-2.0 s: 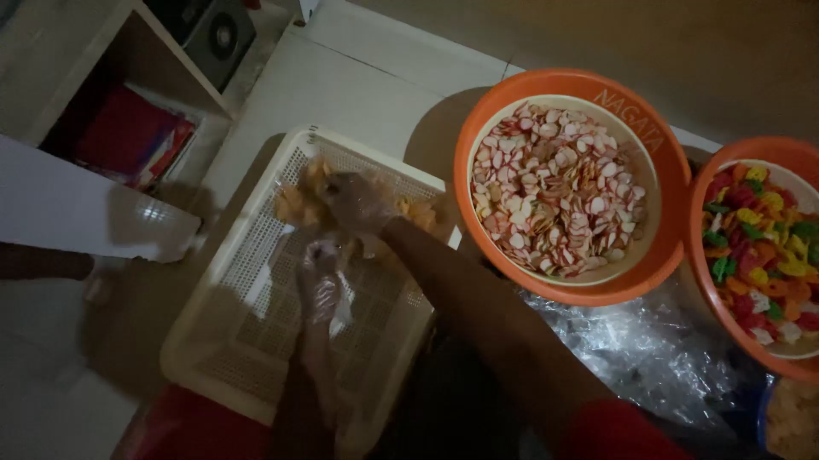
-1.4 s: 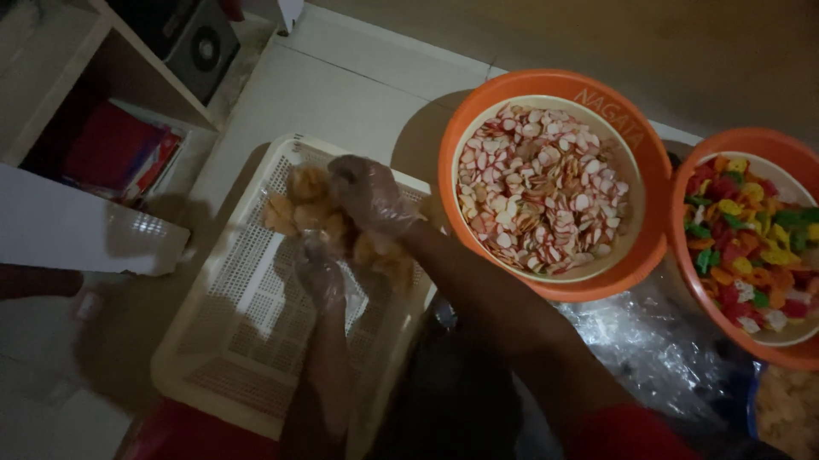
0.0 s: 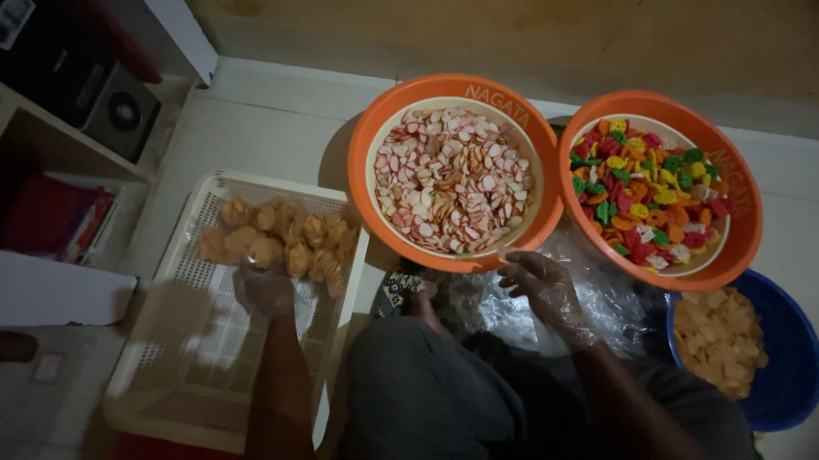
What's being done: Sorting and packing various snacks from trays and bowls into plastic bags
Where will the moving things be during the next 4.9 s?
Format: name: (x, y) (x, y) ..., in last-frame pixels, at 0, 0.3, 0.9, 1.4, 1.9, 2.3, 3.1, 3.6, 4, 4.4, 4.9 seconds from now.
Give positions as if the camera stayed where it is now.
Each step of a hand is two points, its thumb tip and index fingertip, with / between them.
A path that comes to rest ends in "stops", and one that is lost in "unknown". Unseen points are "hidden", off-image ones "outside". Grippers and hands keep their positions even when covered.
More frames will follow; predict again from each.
clear plastic bag of tan crackers: (253, 247) (252, 250) (247, 245) (242, 242) (285, 251) stops
small clear plastic bag for tan crackers: hidden hidden hidden hidden hidden hidden hidden (515, 289) (526, 289) (537, 286) (526, 287)
left hand: (274, 251)/(245, 254) (278, 250)/(260, 255) (275, 259)/(269, 264) (265, 272)/(248, 262) (338, 316)/(278, 262) (502, 245)/(490, 216) (492, 246)/(485, 234) (502, 258)/(500, 256) (522, 279)/(512, 277) (522, 266)/(515, 269) (497, 278)/(492, 268)
right hand: (502, 266)/(504, 256) (508, 270)/(511, 260) (519, 276)/(521, 268) (522, 274)/(525, 265) (600, 272)/(589, 269) (603, 289)/(595, 296) (578, 312)/(568, 294) (615, 313)/(616, 286) (605, 304)/(609, 284) (621, 302)/(625, 294) (611, 301)/(612, 281)

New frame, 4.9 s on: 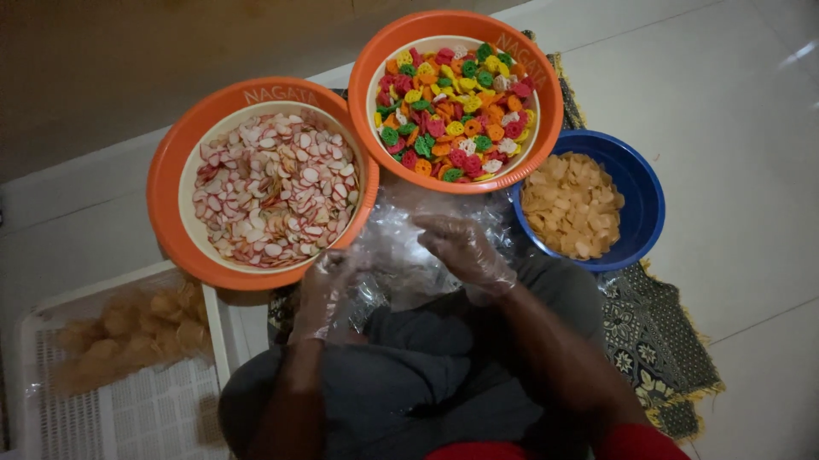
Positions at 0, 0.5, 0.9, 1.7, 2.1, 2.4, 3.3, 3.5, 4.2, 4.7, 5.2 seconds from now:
small clear plastic bag for tan crackers: (381, 253) (409, 246) (491, 225) (508, 209) (502, 209) (503, 211) (516, 214) (534, 214) (556, 214) (557, 213) (529, 218)
left hand: (350, 260)/(342, 252) (376, 237)/(386, 241) (462, 219)/(455, 217) (504, 194)/(506, 201) (497, 198)/(496, 197) (497, 204)/(497, 200) (512, 207)/(510, 212) (526, 208)/(523, 207) (537, 193)/(552, 201) (540, 190)/(544, 201) (524, 188)/(538, 195)
right hand: (418, 238)/(411, 220) (438, 260)/(430, 226) (519, 231)/(521, 210) (554, 210)/(589, 183) (552, 228)/(562, 221) (585, 213)/(578, 208) (602, 202)/(600, 189) (599, 206)/(593, 192) (603, 210)/(587, 200) (604, 204)/(588, 193) (569, 212)/(586, 220)

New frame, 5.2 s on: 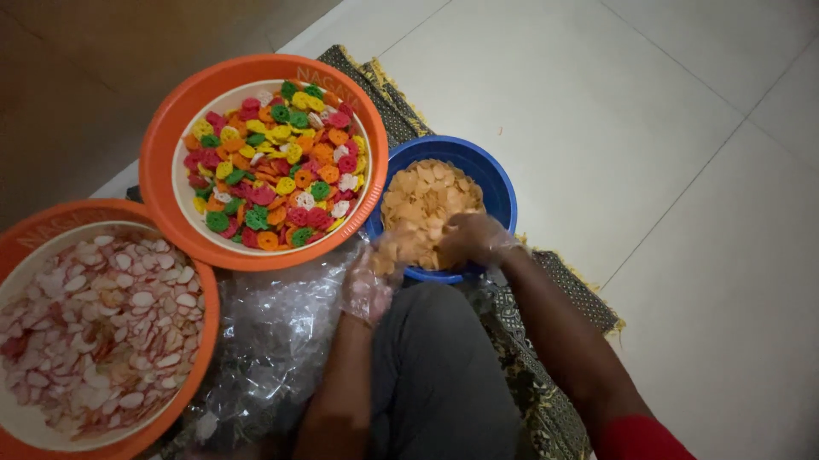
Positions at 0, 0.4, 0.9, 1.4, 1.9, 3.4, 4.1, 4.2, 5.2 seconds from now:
left hand: (372, 226)/(390, 226) (356, 238)/(378, 231) (355, 235)/(380, 231) (356, 235)/(379, 231) (358, 230)/(384, 227) (365, 224)/(390, 227) (364, 232)/(387, 229) (368, 231)/(386, 230) (381, 239)/(383, 232)
right hand: (424, 232)/(448, 228) (428, 267)/(439, 241) (432, 260)/(439, 251) (454, 219)/(458, 211) (440, 222)/(443, 214) (453, 200)/(452, 202) (424, 263)/(434, 238) (427, 260)/(433, 237) (443, 265)/(453, 262)

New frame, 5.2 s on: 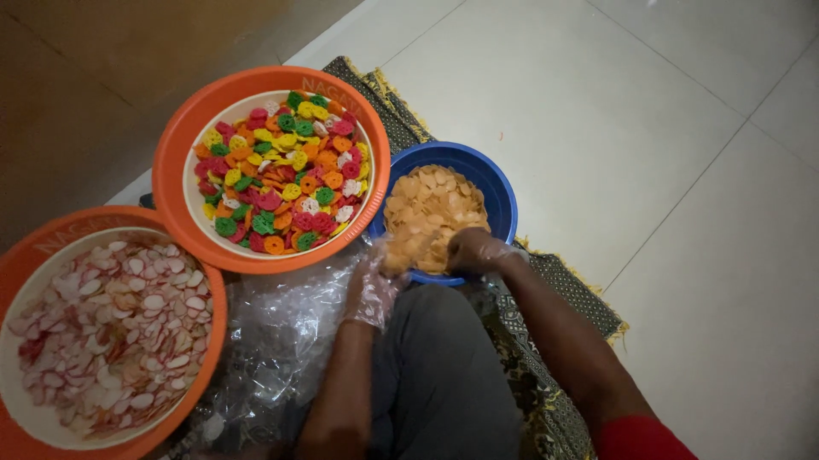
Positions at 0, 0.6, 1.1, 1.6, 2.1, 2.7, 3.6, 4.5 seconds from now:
small clear plastic bag for tan crackers: (398, 254) (399, 252) (403, 248) (403, 247) (392, 252) (391, 251) (397, 251) (407, 233)
left hand: (383, 241)/(386, 234) (369, 234)/(383, 237) (373, 231)/(393, 233) (376, 225)/(400, 229) (363, 234)/(389, 238) (358, 234)/(385, 237) (362, 232)/(391, 233) (386, 207)/(398, 215)
right hand: (445, 266)/(455, 264) (461, 224)/(462, 213) (435, 241)/(423, 225) (439, 202)/(410, 180) (427, 220)/(422, 207) (421, 233)/(433, 235) (450, 215)/(444, 200) (419, 226)/(428, 218)

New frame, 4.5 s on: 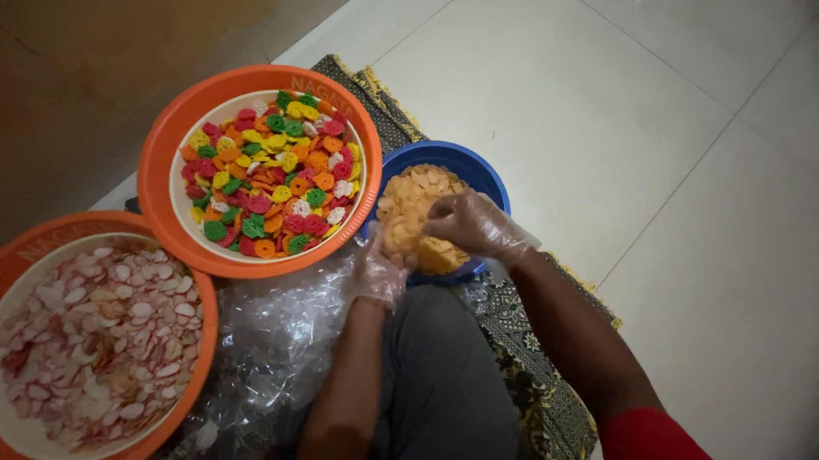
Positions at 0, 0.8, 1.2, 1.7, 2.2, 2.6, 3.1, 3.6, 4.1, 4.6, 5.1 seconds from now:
left hand: (381, 212)/(392, 219) (385, 210)/(397, 215) (369, 242)/(382, 225) (379, 242)/(388, 232) (376, 235)/(392, 233) (382, 231)/(396, 229) (387, 236)/(394, 230) (385, 234)/(399, 230) (370, 228)/(397, 225) stops
right hand: (414, 231)/(423, 222) (435, 188)/(434, 165) (416, 252)/(434, 226) (421, 257)/(428, 243) (456, 213)/(455, 191) (423, 228)/(413, 203) (430, 226)/(410, 212) (415, 222)/(394, 204) (386, 245)/(359, 213) (439, 224)/(439, 213) (427, 248)/(435, 246)

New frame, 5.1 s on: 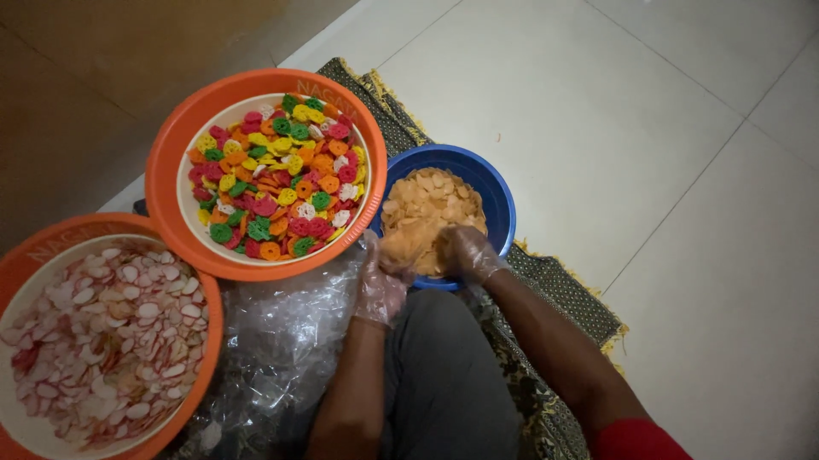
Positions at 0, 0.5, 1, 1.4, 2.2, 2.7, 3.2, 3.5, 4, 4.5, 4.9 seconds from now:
small clear plastic bag for tan crackers: (401, 247) (398, 246) (407, 244) (407, 241) (407, 244) (403, 242) (418, 243) (401, 248) (277, 314) (198, 425) (199, 440)
left hand: (372, 231)/(393, 234) (371, 221)/(390, 226) (384, 223)/(396, 228) (378, 225)/(394, 228) (379, 226)/(401, 226) (378, 228)/(396, 224) (417, 231)/(404, 218) (387, 228)/(387, 223) (252, 301)/(249, 299) (168, 412)/(166, 410) (163, 417)/(172, 414)
right hand: (430, 251)/(438, 248) (458, 214)/(450, 205) (445, 228)/(429, 226) (425, 218)/(417, 209) (423, 249)/(426, 243) (410, 242)/(412, 237) (422, 239)/(425, 239) (411, 230)/(420, 220) (295, 315)/(293, 229) (166, 418)/(167, 421) (170, 456)/(153, 441)

